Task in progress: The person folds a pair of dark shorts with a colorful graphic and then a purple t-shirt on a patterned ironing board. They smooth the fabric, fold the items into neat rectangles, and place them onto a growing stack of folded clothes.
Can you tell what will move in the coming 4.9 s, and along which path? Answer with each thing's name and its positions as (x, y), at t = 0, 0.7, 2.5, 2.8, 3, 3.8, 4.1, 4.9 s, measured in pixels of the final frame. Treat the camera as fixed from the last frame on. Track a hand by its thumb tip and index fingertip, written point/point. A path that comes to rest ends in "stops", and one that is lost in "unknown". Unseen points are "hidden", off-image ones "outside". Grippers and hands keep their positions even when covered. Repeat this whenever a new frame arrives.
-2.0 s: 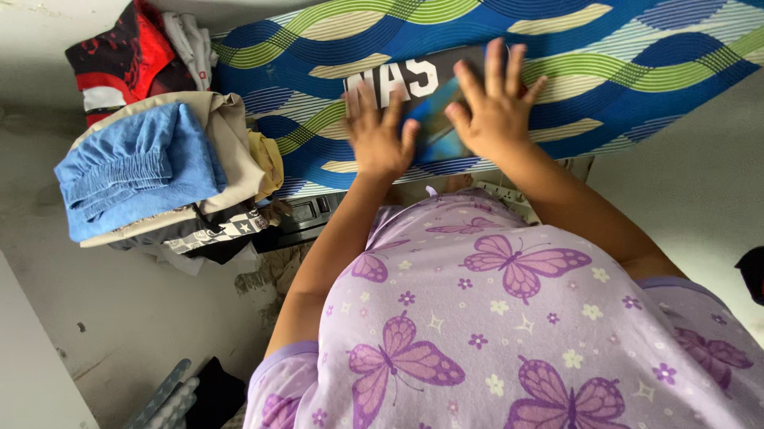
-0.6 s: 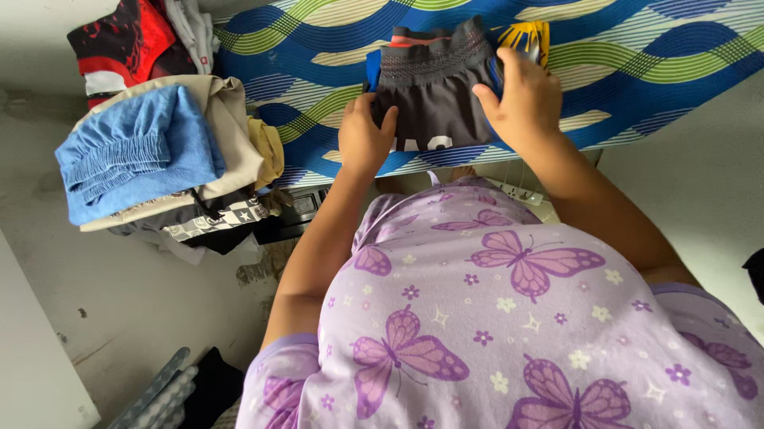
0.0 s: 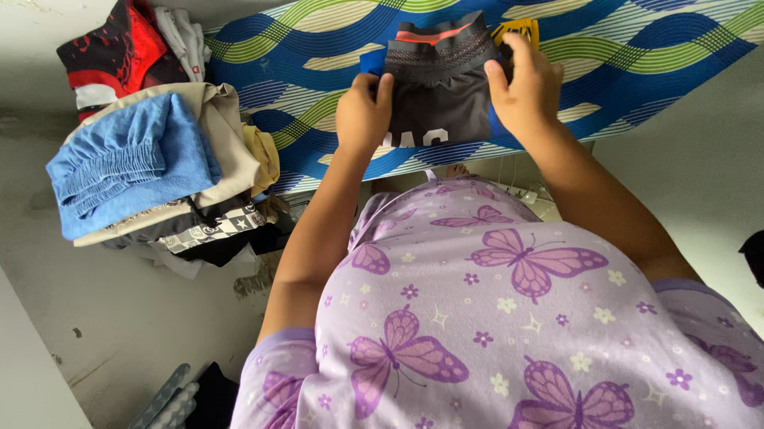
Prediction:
dark gray shorts with colorful graphic: (438, 88) (448, 86) (218, 60) (203, 52) (212, 53) (219, 62) (213, 53) (203, 66)
left hand: (388, 80)/(377, 87) (445, 108)/(436, 64) (120, 95)/(107, 114) (108, 50)/(65, 22) (145, 54)/(103, 18) (153, 68)/(103, 28) (150, 61)/(100, 18) (146, 94)/(74, 56)
right hand: (491, 68)/(508, 41) (441, 102)/(444, 65) (198, 31)/outside unknown

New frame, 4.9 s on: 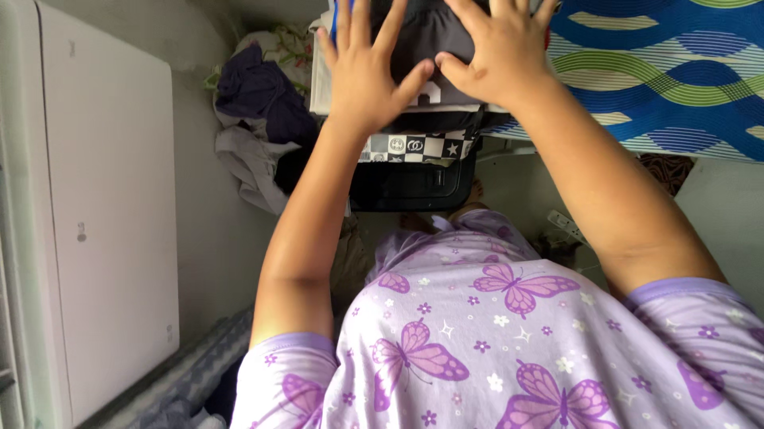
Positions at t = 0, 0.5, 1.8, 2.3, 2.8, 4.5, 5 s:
dark gray shorts with colorful graphic: (427, 45) (448, 88) (456, 132) (295, 91) outside stops
left hand: (430, 65)/outside (435, 146)/(414, 154) (399, 168)/(412, 163) (309, 146)/(320, 145) (287, 91)/(260, 56) unknown
right hand: (446, 58)/outside (430, 89)/(430, 21) (455, 142)/(454, 59) (397, 125)/(401, 35) (279, 144)/(268, 105) unknown

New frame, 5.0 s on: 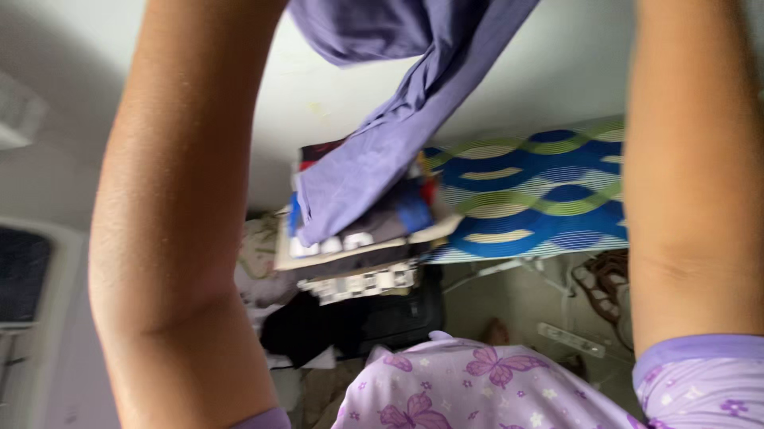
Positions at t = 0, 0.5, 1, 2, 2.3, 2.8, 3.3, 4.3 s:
purple t-shirt: hidden (513, 83) (499, 177) (515, 169) (515, 178) (513, 177) (512, 164) (512, 135)

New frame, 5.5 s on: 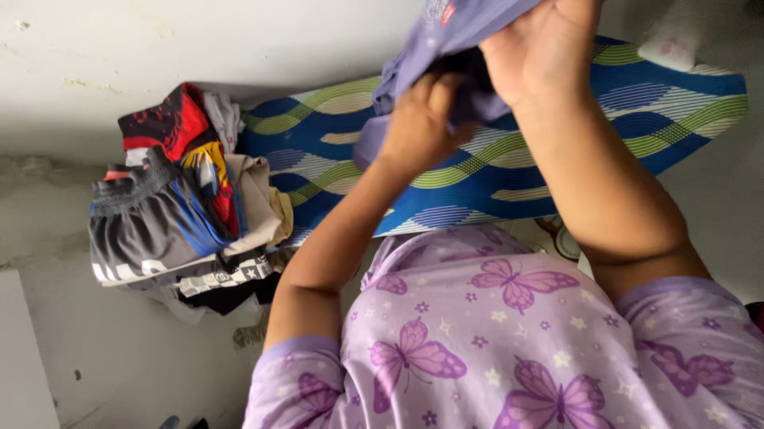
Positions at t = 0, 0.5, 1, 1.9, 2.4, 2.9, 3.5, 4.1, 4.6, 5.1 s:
purple t-shirt: (442, 54) (408, 71) (420, 70) (444, 132) (445, 125) (471, 112) (436, 108) (414, 104) (467, 125) (447, 86)
left hand: (464, 131)/(457, 78) (285, 51)/(286, 31) (297, 14)/(304, 22) (299, 126)/(306, 97) (377, 130)/(370, 107) (382, 150)/(383, 136) (417, 93)/(370, 87) (496, 100)/(492, 79) (541, 197)/(552, 168) (423, 93)/(411, 71)
right hand: outside (512, 117)/(529, 94) unknown

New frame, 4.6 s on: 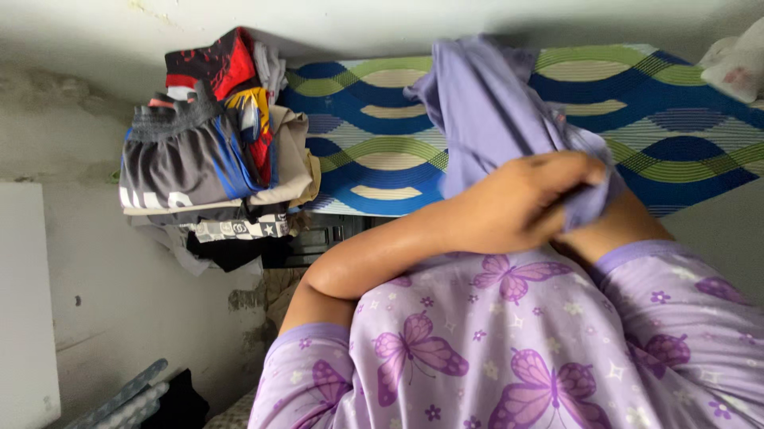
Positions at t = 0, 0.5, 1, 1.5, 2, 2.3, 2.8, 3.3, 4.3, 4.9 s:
purple t-shirt: (501, 119) (484, 77) (494, 115) (466, 109) (440, 91) (460, 96) (482, 70) (478, 73) (489, 71) (461, 79)
left hand: (571, 200)/(588, 171) (458, 81)/(450, 56) (559, 186)/(599, 159) (414, 97)/(426, 92) (328, 61)/(345, 52) (418, 100)/(390, 64) (387, 116)/(388, 93) (349, 104)/(358, 91) (473, 108)/(468, 53) (407, 87)/(416, 71)
right hand: (450, 73)/(441, 56) (434, 37)/(427, 14) (456, 124)/(446, 99) (457, 129)/(448, 103) (568, 58)/(511, 30) (493, 73)/(484, 36) (587, 32)/(561, 8) (579, 66)/(588, 43) (433, 167)/(427, 159) (462, 72)/(468, 57)

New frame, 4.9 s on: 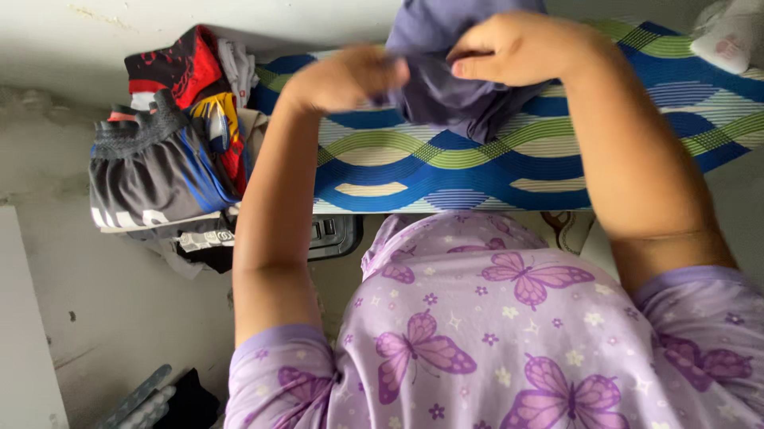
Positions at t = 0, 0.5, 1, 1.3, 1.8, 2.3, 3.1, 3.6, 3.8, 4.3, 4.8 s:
purple t-shirt: (454, 69) (447, 70) (471, 62) (479, 67) (462, 76) (474, 86) (405, 53) (389, 87) (444, 87) (451, 98) (470, 87)
left hand: (398, 81)/(407, 64) (412, 30)/(412, 35) (405, 43)/(394, 42) (436, 94)/(438, 94) (375, 73)/(382, 67) (413, 86)/(398, 87) unknown
right hand: (454, 63)/(459, 46) (442, 81)/(440, 75) (535, 29)/(474, 13) (532, 58)/(483, 30) (476, 130)/(464, 88) (532, 60)/(492, 52) (458, 158)/(441, 86) (464, 123)/(460, 129) (514, 101)/(472, 63) (539, 112)/(488, 95) (532, 117)/(489, 48)

